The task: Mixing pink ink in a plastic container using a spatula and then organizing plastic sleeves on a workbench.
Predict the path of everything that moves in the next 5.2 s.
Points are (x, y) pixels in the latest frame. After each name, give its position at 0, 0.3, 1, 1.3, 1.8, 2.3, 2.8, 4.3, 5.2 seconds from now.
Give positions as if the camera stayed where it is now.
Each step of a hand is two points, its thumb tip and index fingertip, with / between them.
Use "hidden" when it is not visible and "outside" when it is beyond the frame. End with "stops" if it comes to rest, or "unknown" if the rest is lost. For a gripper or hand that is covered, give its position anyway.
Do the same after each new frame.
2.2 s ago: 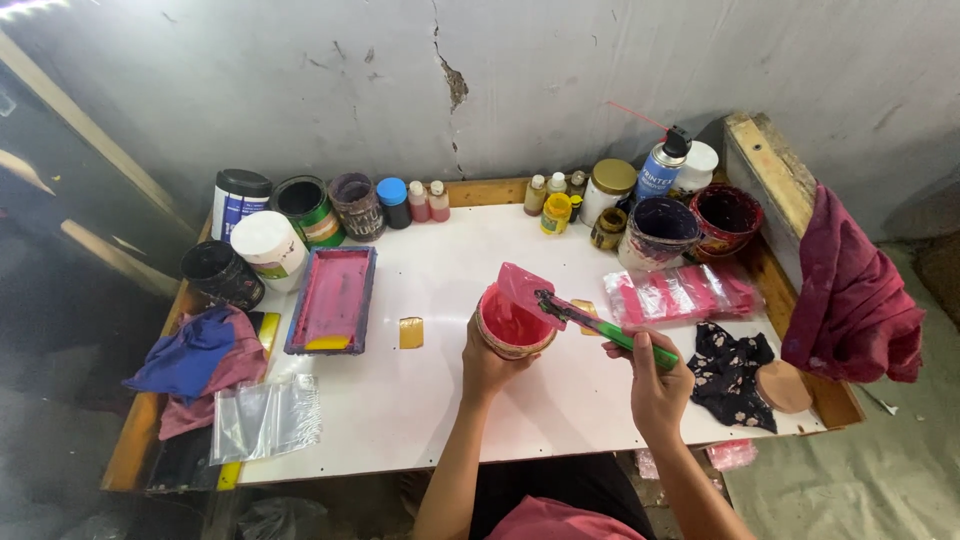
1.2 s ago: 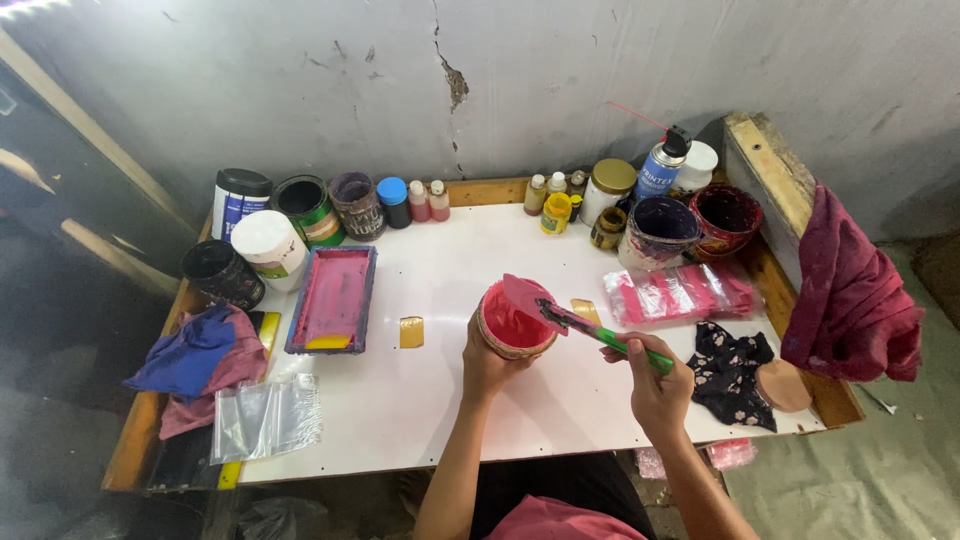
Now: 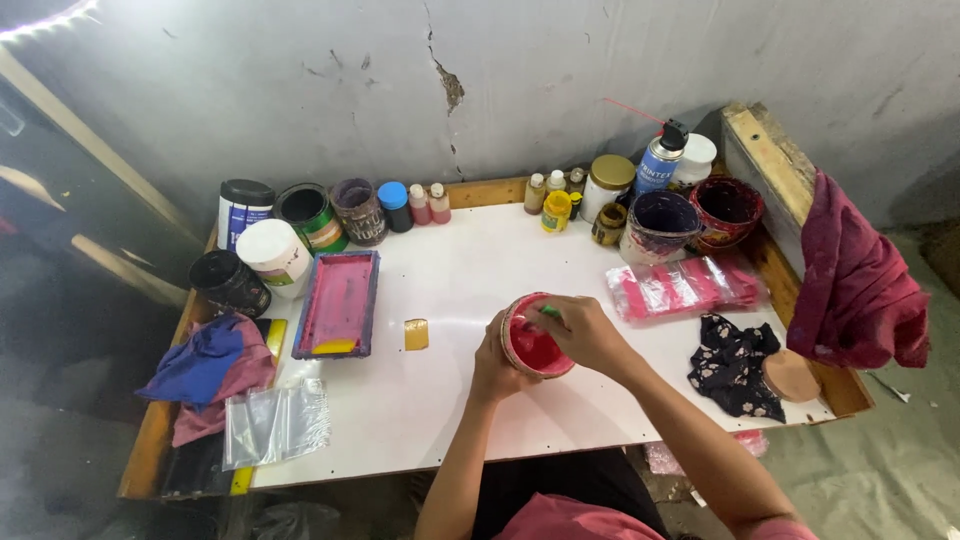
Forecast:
plastic tub of pink ink: (534, 336) (534, 329) (528, 335) (526, 324) (533, 322) (537, 325) (538, 329) (512, 312) (516, 311)
green-handled spatula: (540, 315) (564, 295) (527, 319) (535, 319) (540, 346) (544, 338) (560, 343) (580, 300) (559, 305)
left hand: (555, 369)/(512, 313) (552, 363)/(505, 304) (556, 365)/(502, 307) (546, 348)/(498, 307) (549, 335)/(501, 305) (545, 330)/(504, 306) (540, 335)/(508, 309) (545, 337)/(481, 292) (546, 342)/(482, 294)
right hand: (530, 316)/(525, 314) (568, 280)/(564, 280) (535, 321)/(525, 316) (551, 335)/(538, 330) (551, 362)/(544, 355) (557, 352)/(548, 347) (563, 348)/(558, 342) (640, 313)/(624, 309) (583, 299)/(576, 302)

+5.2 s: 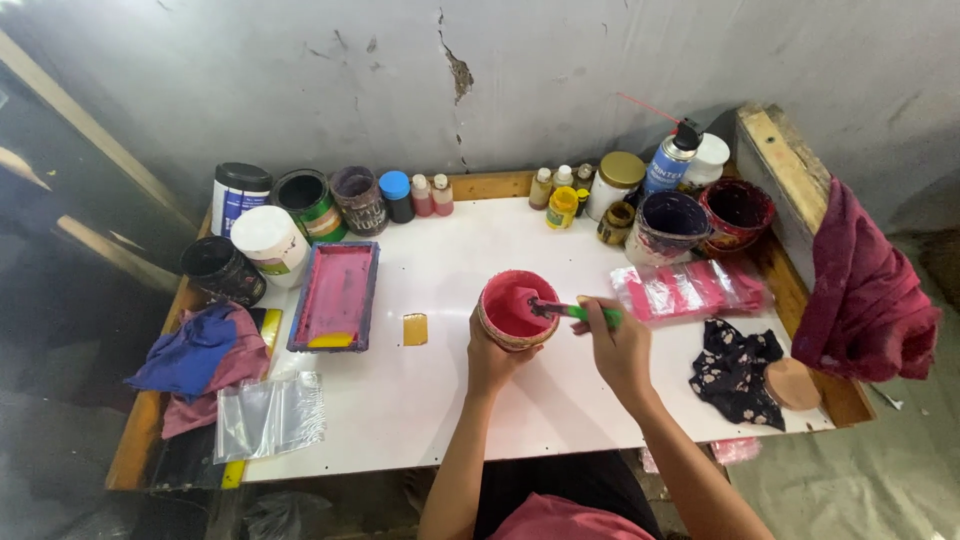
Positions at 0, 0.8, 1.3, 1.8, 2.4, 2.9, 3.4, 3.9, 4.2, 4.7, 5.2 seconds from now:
plastic tub of pink ink: (518, 310) (503, 214) (506, 198) stops
green-handled spatula: (564, 309) (523, 220) (505, 203) stops
clear plastic sleeve: hidden hidden hidden hidden hidden (281, 413) (298, 405) (305, 404) (331, 394) (382, 382) (488, 363)
left hand: (547, 344)/(484, 292) (508, 245)/(498, 242) (508, 323)/(491, 307) (396, 390)/(395, 382) (324, 412)/(322, 414) (327, 410)/(325, 406) (337, 404)/(333, 410) (340, 397)/(328, 398) (314, 405)/(298, 391) (306, 404)/(293, 392) (327, 391)/(300, 385)
right hand: (589, 303)/(581, 305) (709, 339)/(709, 335) (558, 349)/(559, 332) (415, 384)/(412, 381) (355, 399)/(352, 398) (350, 400)/(349, 401) (347, 398)/(355, 395) (342, 395)/(354, 395) (372, 391)/(383, 391) (457, 367)/(457, 366) (566, 372)/(568, 338)

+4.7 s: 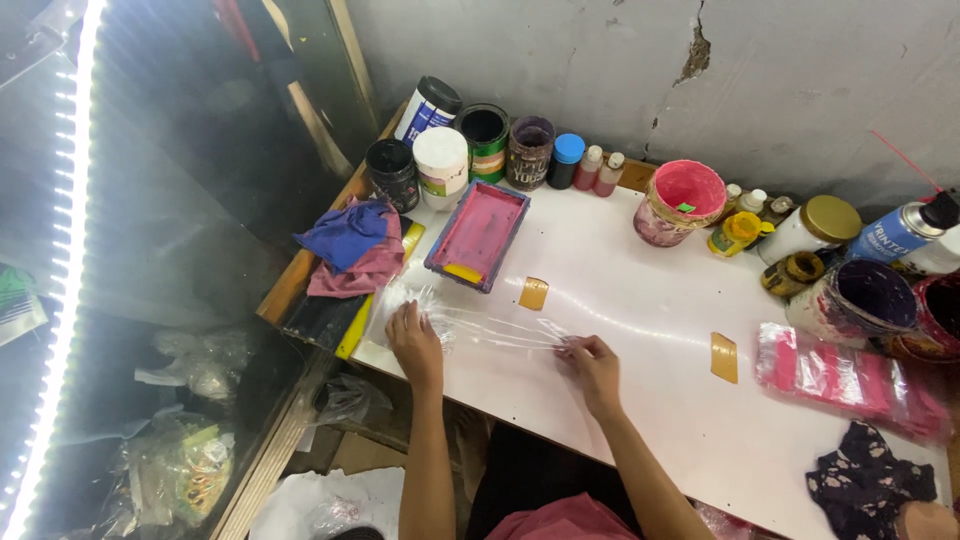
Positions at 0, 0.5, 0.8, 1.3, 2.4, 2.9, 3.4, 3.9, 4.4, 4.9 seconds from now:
clear plastic sleeve: (495, 328) (598, 356) (618, 368) (633, 373) (636, 371) (640, 370) stops
clear plastic sleeve: hidden hidden (558, 334) (558, 334) (558, 334) (558, 334) (558, 334) (486, 333) (480, 320) (560, 335)
left hand: (422, 316)/(416, 302) (449, 314)/(432, 300) (534, 323)/(516, 307) (589, 332)/(604, 329) (605, 374)/(603, 374) (586, 352)/(586, 346) (524, 337)/(523, 318) (455, 338)/(436, 326) (447, 328)/(441, 329) (529, 327)/(523, 323)
right hand: (568, 346)/(568, 345) (676, 401)/(691, 369) (696, 381)/(732, 365) (656, 365)/(639, 350) (674, 377)/(688, 369) (685, 379)/(696, 371) (686, 370)/(716, 358) (523, 339)/(530, 320) (509, 323)/(512, 320) (562, 344)/(558, 339)

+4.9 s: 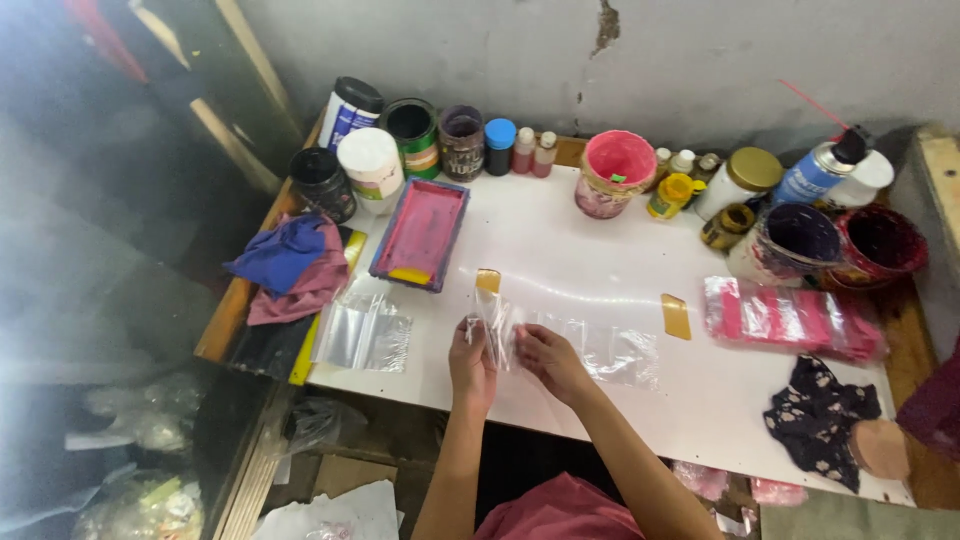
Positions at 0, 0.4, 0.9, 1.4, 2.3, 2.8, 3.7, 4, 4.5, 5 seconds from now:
clear plastic sleeve: (497, 327) (546, 319) (605, 327) (572, 339) (583, 348) (568, 346) stops
left hand: (481, 320)/(476, 316) (515, 324)/(490, 315) (532, 327)/(535, 313) (630, 391)/(597, 314) (506, 333)/(519, 332) (488, 342)/(501, 340) (390, 343)/(389, 339) (395, 345)/(382, 334) (416, 353)/(381, 321) (428, 353)/(379, 319)
right hand: (515, 331)/(512, 327) (587, 319)/(588, 319) (665, 315)/(675, 305) (619, 338)/(618, 328) (646, 352)/(653, 343) (642, 337)/(663, 318) (425, 348)/(427, 342) (407, 345)/(410, 339) (398, 332)/(405, 334) (412, 330)/(413, 307)

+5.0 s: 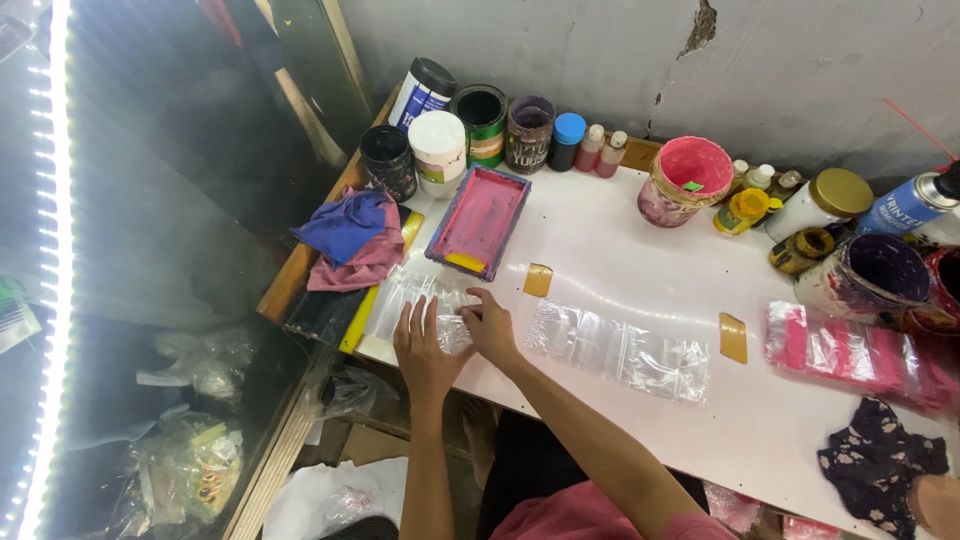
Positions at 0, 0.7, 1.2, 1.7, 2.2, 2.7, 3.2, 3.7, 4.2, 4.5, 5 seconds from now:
clear plastic sleeve: hidden hidden hidden hidden hidden (620, 350) (634, 310) (607, 223) (591, 207) (596, 206) (580, 196)
clear plastic sleeve: (619, 351) (619, 351) (619, 351) (620, 351) (621, 351) (622, 351) (636, 310) (608, 222) (592, 206) (597, 205) (581, 196)
clear plastic sleeve: (426, 314) (433, 317) (505, 326) (609, 356) (620, 349) (619, 350) (633, 310) (607, 223) (591, 207) (596, 206) (580, 196)
left hand: (479, 339)/(436, 299) (412, 305)/(399, 284) (405, 327)/(390, 293) (417, 310)/(362, 288) (553, 327)/(527, 317) (554, 330)/(546, 329) (563, 291)/(567, 269) (561, 198)/(565, 195) (548, 175)/(543, 179) (557, 178)/(549, 182) (614, 233)/(600, 208)
right hand: (464, 314)/(467, 292) (471, 315)/(467, 309) (582, 327)/(574, 319) (702, 360)/(695, 352) (707, 362)/(706, 358) (681, 369)/(689, 367) (704, 332)/(727, 321) (664, 237)/(662, 231) (639, 224)/(633, 212) (643, 232)/(645, 215) (638, 215)/(635, 207)

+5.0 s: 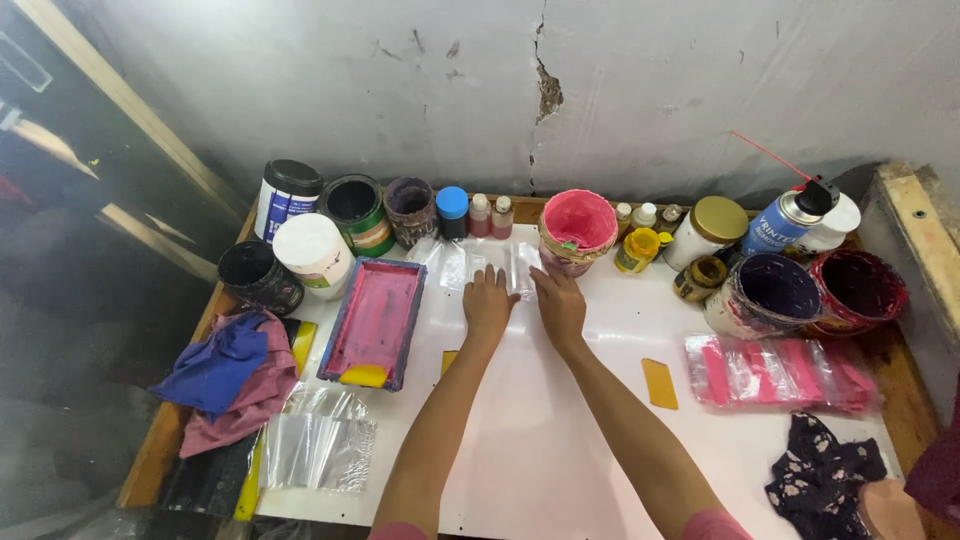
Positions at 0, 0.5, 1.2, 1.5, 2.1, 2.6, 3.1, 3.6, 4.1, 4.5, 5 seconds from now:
clear plastic sleeve: (477, 266) (479, 273) (583, 356) (587, 369) (577, 398) (572, 405) (577, 392) (571, 364) (574, 351) (567, 344) (560, 343)
left hand: (520, 294)/(501, 271) (534, 319)/(497, 267) (523, 342)/(520, 341) (504, 342)/(503, 343) (497, 385)/(508, 386) (504, 393)/(460, 369) (497, 392)/(506, 369) (495, 362)/(495, 348) (497, 340)/(506, 340) (495, 354)/(505, 350) (497, 354)/(499, 352)
right hand: (536, 276)/(532, 269) (521, 297)/(513, 292) (662, 363)/(656, 357) (703, 368)/(698, 358) (681, 399)/(687, 389) (665, 404)/(681, 386) (675, 398)/(676, 374) (663, 368)/(682, 332) (667, 352)/(687, 322) (667, 370)/(673, 341) (639, 355)/(640, 341)

